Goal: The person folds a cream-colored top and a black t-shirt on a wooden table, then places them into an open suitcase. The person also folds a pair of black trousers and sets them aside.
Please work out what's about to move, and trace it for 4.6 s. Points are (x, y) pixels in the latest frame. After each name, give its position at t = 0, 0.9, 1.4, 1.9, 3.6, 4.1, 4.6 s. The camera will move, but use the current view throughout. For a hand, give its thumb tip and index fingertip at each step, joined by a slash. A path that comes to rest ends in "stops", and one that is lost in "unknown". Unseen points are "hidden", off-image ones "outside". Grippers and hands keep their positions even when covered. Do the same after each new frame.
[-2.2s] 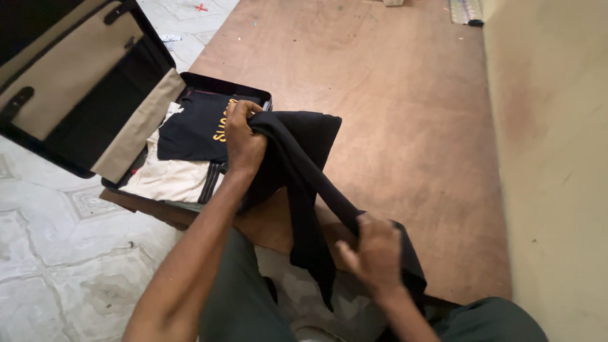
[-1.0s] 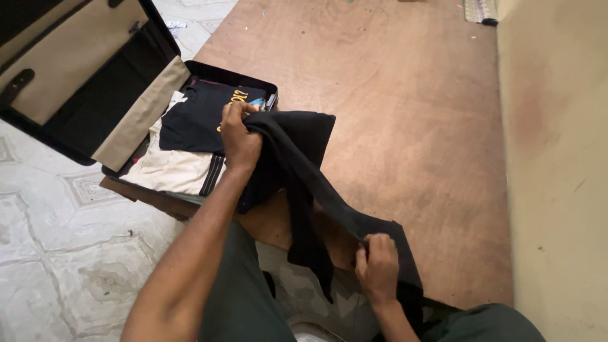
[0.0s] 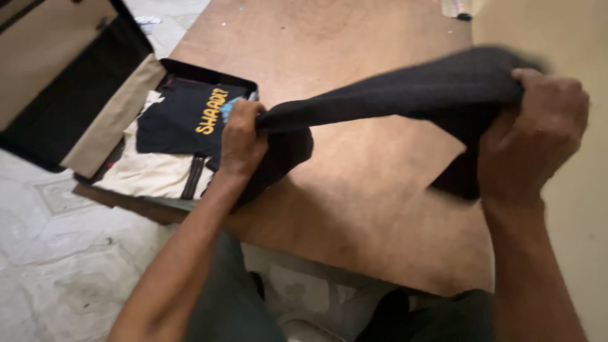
black trousers: (318, 112) (313, 178) (320, 176) (314, 176) (365, 212) (379, 205) (381, 205)
left hand: (260, 123)/(261, 113) (237, 143)/(235, 132) (237, 145)/(233, 136) (234, 148)/(233, 137) (347, 241)/(352, 235) (403, 269)/(411, 231) (433, 235)/(435, 207)
right hand: (517, 124)/(509, 104) (423, 221)/(440, 200) (487, 178)/(485, 168) (461, 208)/(468, 208) unknown

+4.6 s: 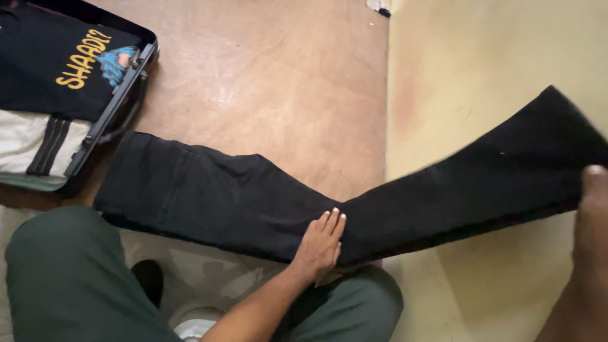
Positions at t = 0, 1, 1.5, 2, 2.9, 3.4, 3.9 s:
black trousers: (290, 209) (234, 233) (246, 208) (258, 205) (274, 193) stops
left hand: (339, 242)/(344, 212) (125, 177)/(180, 175) (165, 203)/(160, 197) (178, 208)/(159, 196) (216, 190)/(207, 156) (220, 189)/(211, 154) (217, 192)/(206, 157)
right hand: (593, 171)/(589, 182) (211, 205)/(222, 178) (322, 245)/(350, 233) (354, 222)/(370, 210) (217, 185)/(235, 158) (326, 173)/(348, 165) (243, 212)/(264, 186)

